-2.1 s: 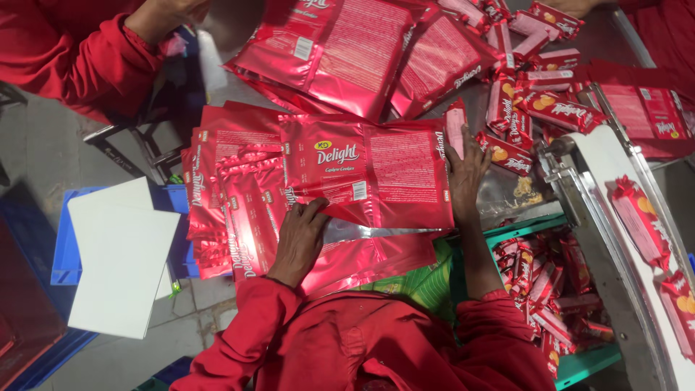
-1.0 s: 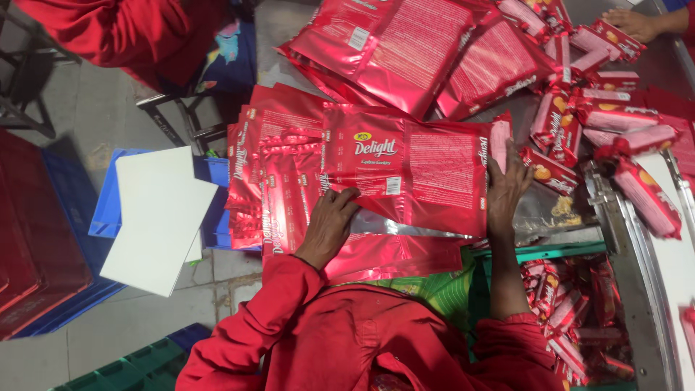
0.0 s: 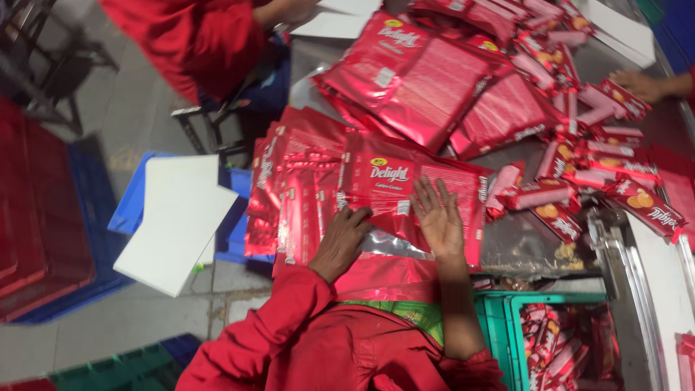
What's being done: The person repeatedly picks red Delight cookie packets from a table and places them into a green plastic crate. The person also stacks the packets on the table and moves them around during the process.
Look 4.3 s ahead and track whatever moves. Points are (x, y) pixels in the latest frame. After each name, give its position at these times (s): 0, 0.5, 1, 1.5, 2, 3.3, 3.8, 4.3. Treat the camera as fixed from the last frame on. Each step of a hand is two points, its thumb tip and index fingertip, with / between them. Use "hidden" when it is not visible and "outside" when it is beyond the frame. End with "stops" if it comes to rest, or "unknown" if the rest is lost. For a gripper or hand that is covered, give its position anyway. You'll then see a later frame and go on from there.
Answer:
large red Delight pouch: (413, 198) (409, 200) (405, 199) (404, 200) (397, 200) (398, 188) stops
red Delight cookie packet: hidden hidden hidden hidden hidden (536, 143) (502, 134) (524, 160)
left hand: (362, 238)/(372, 228) (358, 239)/(365, 228) (355, 241)/(362, 230) (349, 244)/(359, 232) (349, 245)/(353, 239) (345, 247)/(368, 223) (348, 237)/(366, 225) (351, 232)/(366, 224)
right hand: (455, 194)/(437, 178) (450, 199)/(432, 182) (446, 201)/(428, 184) (479, 230)/(465, 213) outside (527, 135)/(568, 125) (486, 163)/(484, 143) (683, 341)/outside

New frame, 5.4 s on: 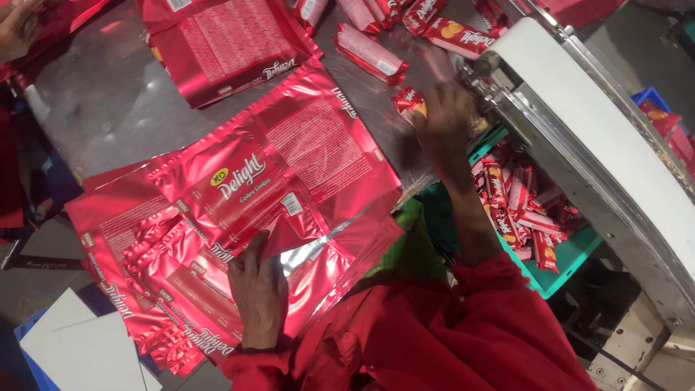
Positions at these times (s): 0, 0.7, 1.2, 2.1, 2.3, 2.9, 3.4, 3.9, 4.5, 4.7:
large red Delight pouch: (277, 168) (276, 170) (272, 164) (251, 195) (282, 195) (277, 202) (255, 185) (259, 180) (268, 173) (268, 171)
red Delight cookie packet: (370, 53) (371, 95) (418, 71) hidden hidden hidden hidden hidden hidden hidden
red Delight cookie packet: (413, 106) (451, 126) (443, 148) hidden hidden hidden hidden hidden hidden hidden
red Delight cookie packet: hidden (357, 13) (357, 13) (357, 13) (357, 13) (357, 13) (357, 13) (348, 10) (344, 79) (349, 91)
red Delight cookie packet: hidden outside outside outside outside outside outside outside (399, 74) (404, 86)
left hand: (273, 266)/(276, 240) (272, 263)/(271, 249) (271, 261)/(263, 229) (327, 278)/(343, 230) (339, 280)/(360, 232) (281, 250)/(284, 196) (262, 296)/(266, 277) (260, 285)/(262, 268) (263, 276)/(262, 257) (264, 277)/(267, 254)
right hand: (409, 114)/(420, 91) (379, 119)/(393, 85) (420, 100)/(423, 73) (331, 135)/(313, 140) (323, 139)/(305, 139) (286, 208)/(270, 176) (321, 295)/(296, 284) (346, 42)/outside (356, 109)/(350, 62) (361, 119)/(357, 70)

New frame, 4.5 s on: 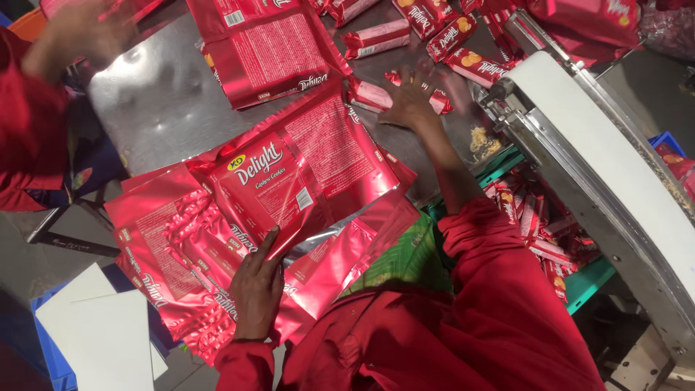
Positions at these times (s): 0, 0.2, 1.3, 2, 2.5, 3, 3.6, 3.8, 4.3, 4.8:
large red Delight pouch: (295, 168) (296, 166) (284, 159) (304, 172) (296, 177) (294, 185) (291, 182) stops
red Delight cookie packet: (370, 96) (374, 106) (350, 170) hidden hidden hidden hidden hidden hidden hidden
red Delight cookie packet: (421, 93) (425, 104) (352, 161) hidden hidden hidden hidden hidden hidden hidden
red Delight cookie packet: (421, 15) (421, 15) (421, 15) (421, 15) (418, 19) (415, 22) (395, 130) (395, 129) (407, 118) (415, 129)
left hand: (280, 264)/(281, 246) (280, 265)/(286, 243) (276, 231)/(259, 179) (285, 269)/(288, 251) (277, 274)/(283, 254) (273, 286)/(275, 267) (273, 283)/(279, 271) (274, 280)/(277, 269) stops
right hand: (379, 123)/(377, 81) (383, 132)/(383, 88) (347, 182)/(329, 150) (347, 201)/(345, 182) (374, 230)/(368, 220) (410, 50)/(434, 24) (443, 139)/(435, 114) (398, 134)/(412, 107) (434, 126)/(402, 115) (444, 129)/(411, 118)

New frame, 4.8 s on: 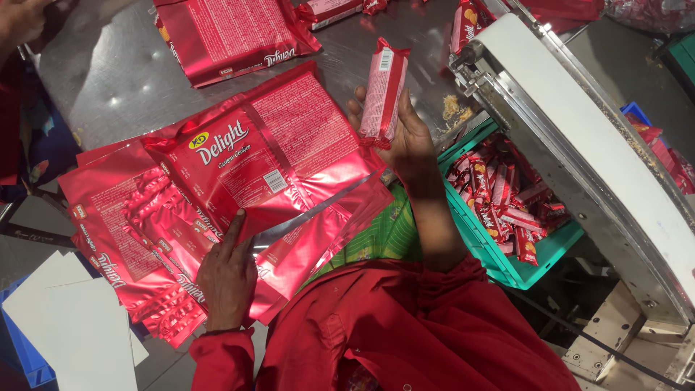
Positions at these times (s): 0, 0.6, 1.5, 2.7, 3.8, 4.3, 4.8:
red Delight cookie packet: (383, 95) (387, 105) (382, 164) (374, 203) (341, 210) (489, 173) hidden
red Delight cookie packet: hidden hidden hidden hidden hidden (654, 205) (612, 182)
left hand: (246, 255)/(251, 238) (246, 254)/(250, 239) (310, 254)/(292, 228) (325, 247)/(320, 250) (316, 230)/(324, 210) (267, 275)/(265, 267) (250, 269)/(252, 237)
right hand: (411, 92)/(378, 82) (414, 97)/(383, 84) (386, 194)/(380, 142) (371, 237)/(370, 172) (368, 211)/(360, 177) (487, 191)/(502, 180) unknown

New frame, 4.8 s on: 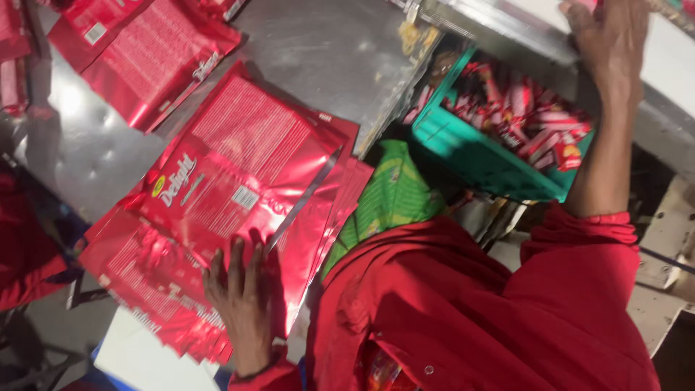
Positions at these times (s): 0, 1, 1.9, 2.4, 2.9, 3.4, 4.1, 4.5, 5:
large red Delight pouch: (233, 174) (229, 173) (220, 164) (225, 162) (228, 164) (231, 164) (223, 161) (225, 157) (219, 163)
red Delight cookie packet: (635, 43) (495, 29) hidden hidden hidden hidden hidden hidden hidden
red Delight cookie packet: hidden hidden hidden outside (635, 25) (462, 132) hidden hidden hidden
red Delight cookie packet: hidden hidden hidden hidden outside outside outside outside (442, 94)
left hand: (264, 273)/(253, 245) (263, 242)/(254, 218) (213, 256)/(215, 214) (224, 262)/(219, 243) (226, 262)/(221, 243) (223, 267)/(217, 246) (235, 263)/(225, 238) (247, 262)/(222, 221) (241, 260)/(214, 222)

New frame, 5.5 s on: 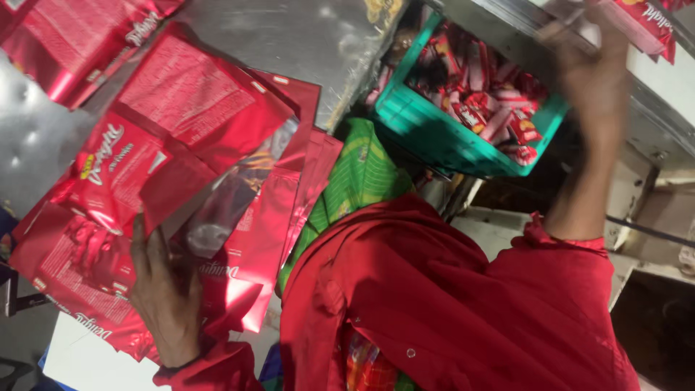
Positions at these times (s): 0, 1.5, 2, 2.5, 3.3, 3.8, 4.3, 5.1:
large red Delight pouch: (174, 136) (172, 134) (181, 151) (183, 143) (181, 148) (179, 152) (180, 133) (163, 130)
red Delight cookie packet: hidden hidden (630, 24) outside hidden hidden hidden hidden
red Delight cookie packet: hidden hidden hidden outside outside (437, 88) hidden hidden
red Delight cookie packet: hidden hidden hidden hidden outside outside (551, 135) (212, 182)
left hand: (186, 264)/(151, 222) (237, 222)/(220, 179) (216, 250)/(213, 235) (200, 248)/(187, 237) (170, 251)/(169, 217) (175, 263)/(174, 230) (178, 248)/(177, 218) (169, 236)/(167, 192)
right hand: (558, 53)/(556, 26) (256, 176)/(241, 167) (320, 162)/(299, 142) (508, 27)/(516, 0) outside (446, 96)/(447, 81) outside (267, 167)/(233, 148)

